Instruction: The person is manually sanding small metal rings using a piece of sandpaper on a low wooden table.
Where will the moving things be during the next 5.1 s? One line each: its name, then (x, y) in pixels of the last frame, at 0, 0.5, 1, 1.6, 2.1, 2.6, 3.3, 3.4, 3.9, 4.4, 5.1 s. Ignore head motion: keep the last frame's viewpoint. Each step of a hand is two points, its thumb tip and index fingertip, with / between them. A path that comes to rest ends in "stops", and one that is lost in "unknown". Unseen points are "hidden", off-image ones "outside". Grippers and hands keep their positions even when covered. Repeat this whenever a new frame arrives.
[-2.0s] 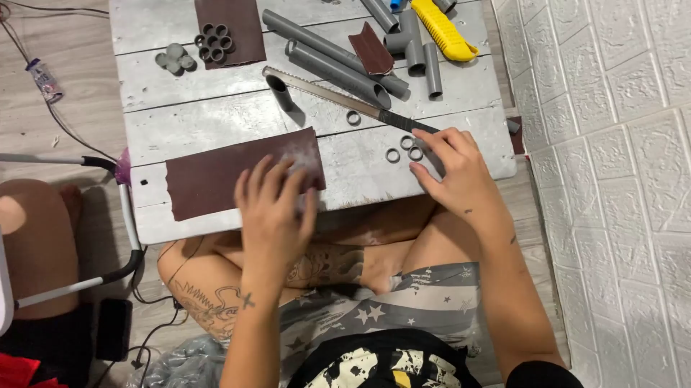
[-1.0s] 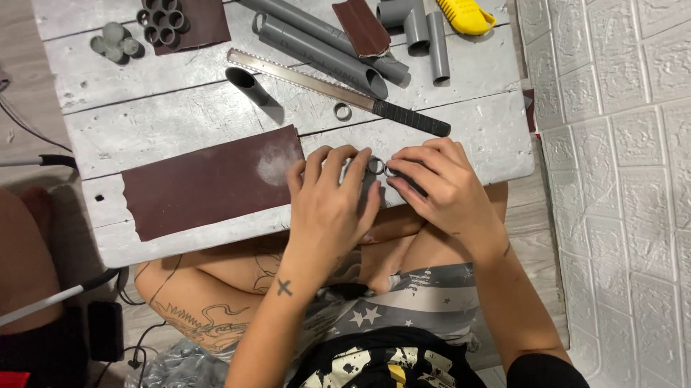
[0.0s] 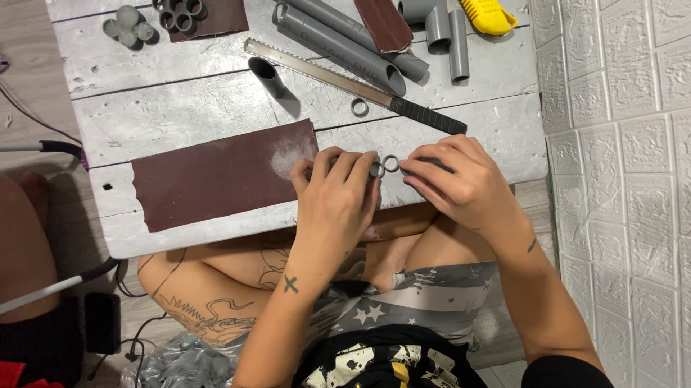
small gray ring: (360, 107) (360, 107) (361, 110) (362, 115) (366, 169) (378, 165) (376, 168) (378, 170) stops
small gray ring: (377, 170) (388, 176) (388, 174) (388, 174) (388, 174) (383, 175) (383, 181) stops
left hand: (373, 175)/(375, 151) (385, 189)/(385, 144) (349, 131)/(368, 86) (356, 125)/(359, 106) (362, 190)/(376, 144) (374, 191)/(390, 148) (374, 195)/(373, 152) (374, 196)/(373, 155) (374, 199)/(376, 157) (376, 199)/(379, 155) (392, 195)/(373, 161)
right hand: (406, 169)/(402, 163) (401, 181)/(402, 163) (393, 191)/(392, 157) (396, 188)/(389, 161) (400, 188)/(391, 167) (399, 186)/(391, 164) (397, 189)/(391, 157) (396, 188)/(389, 155) (403, 187)/(394, 159) (405, 183)/(397, 159) (394, 209)/(388, 171)

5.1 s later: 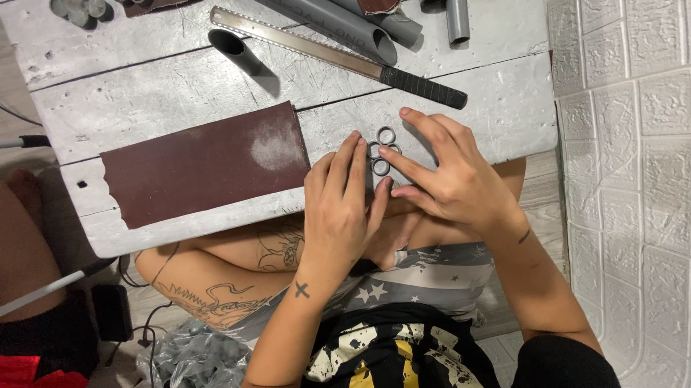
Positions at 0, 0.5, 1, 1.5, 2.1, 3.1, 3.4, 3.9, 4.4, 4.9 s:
small gray ring: (380, 167) (380, 167) (380, 168) (379, 167) (372, 173) (370, 181) stops
small gray ring: (387, 136) (387, 136) (387, 136) (383, 135) (382, 126) (407, 176) (391, 178) (388, 183) stops
left hand: (386, 177)/(364, 141) (383, 175)/(365, 138) (381, 178)/(367, 139) (385, 177)/(367, 138) (372, 183)/(366, 169) stops
right hand: (389, 192)/(381, 151) (398, 175)/(383, 153) (400, 186)/(386, 163) (404, 157)/(388, 138) (396, 138)/(401, 133) (408, 183)/(409, 165) (392, 184)/(389, 178) (387, 186)/(379, 181) (386, 189)/(380, 182) (388, 190)/(384, 187)

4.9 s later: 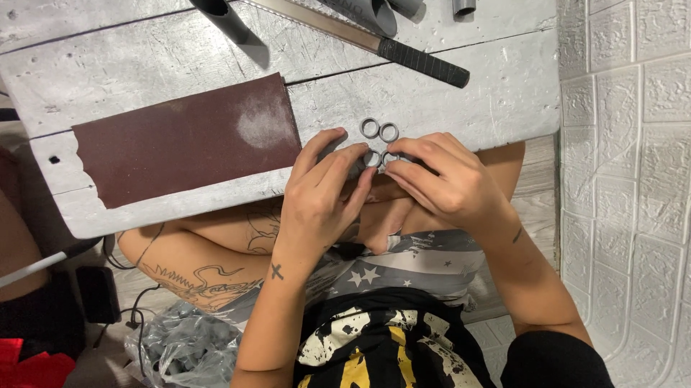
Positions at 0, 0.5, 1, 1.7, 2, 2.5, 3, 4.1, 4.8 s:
small gray ring: (390, 161) (390, 159) (390, 159) (391, 159) (391, 159) (401, 153) (432, 114) stops
small gray ring: (389, 133) (389, 133) (389, 133) (389, 133) (389, 133) (389, 133) (388, 134) (390, 159) hidden
left hand: (372, 165)/(368, 145) (371, 165)/(367, 145) (372, 166)/(368, 146) (372, 166)/(368, 146) (372, 166)/(368, 146) (372, 166)/(368, 146) (374, 165)/(368, 146) (372, 166)/(368, 146) (276, 174)/(220, 131)
right hand: (390, 168)/(386, 165) (388, 168)/(378, 161) (390, 168)/(382, 161) (389, 166)/(382, 160) (389, 169)/(382, 161) (399, 165)/(399, 160) (388, 139)/(383, 129) (387, 164)/(380, 159) (335, 161)/(319, 159)

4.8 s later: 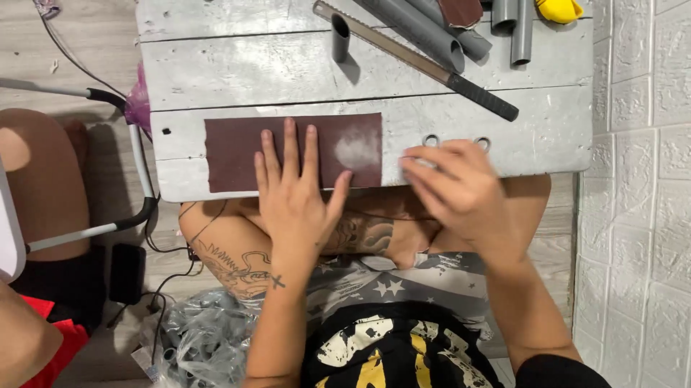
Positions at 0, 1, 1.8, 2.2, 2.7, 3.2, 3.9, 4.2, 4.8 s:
right hand: (410, 167)/(400, 162) (346, 160)/(333, 152) (350, 143)/(339, 138) (363, 164)/(350, 160) (371, 144)/(355, 139) (357, 140)/(343, 134) (368, 145)/(355, 142) (350, 159)/(337, 154) (349, 153)/(333, 144)

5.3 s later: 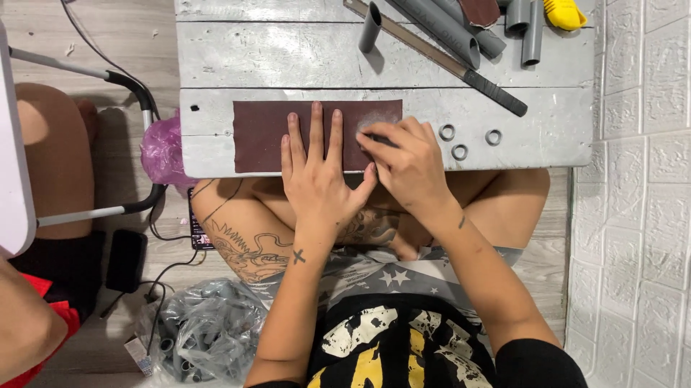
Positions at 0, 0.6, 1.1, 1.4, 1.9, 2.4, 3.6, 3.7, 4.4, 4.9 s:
right hand: (368, 145)/(355, 139) (371, 138)/(357, 133) (370, 138)/(357, 136) (394, 131)/(379, 131) (383, 126)/(368, 125) (384, 123)/(367, 123) (388, 134)/(376, 135) (378, 144)/(363, 144) (381, 124)/(362, 123) (373, 120)/(354, 121)

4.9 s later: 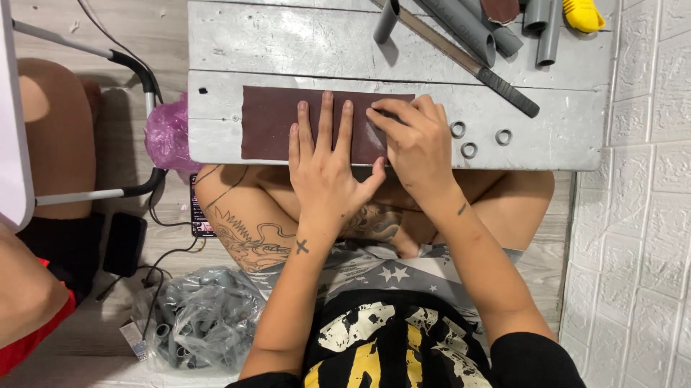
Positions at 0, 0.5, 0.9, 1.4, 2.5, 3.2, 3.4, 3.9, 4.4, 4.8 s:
left hand: (382, 159)/(350, 102) (381, 159)/(350, 102) (381, 160)/(349, 102) (380, 159)/(349, 102) (383, 141)/(354, 89) (489, 142)/(498, 123) (489, 140)/(498, 121) (428, 137)/(438, 120) (386, 141)/(351, 91) (381, 144)/(345, 92)
right hand: (385, 114)/(366, 113) (389, 126)/(373, 125) (402, 146)/(383, 143) (393, 133)/(375, 128) (587, 294)/(587, 296) (505, 147)/(506, 138) (499, 148)/(501, 132) (496, 148)/(490, 140) (456, 155)/(450, 146) (396, 126)/(382, 126)

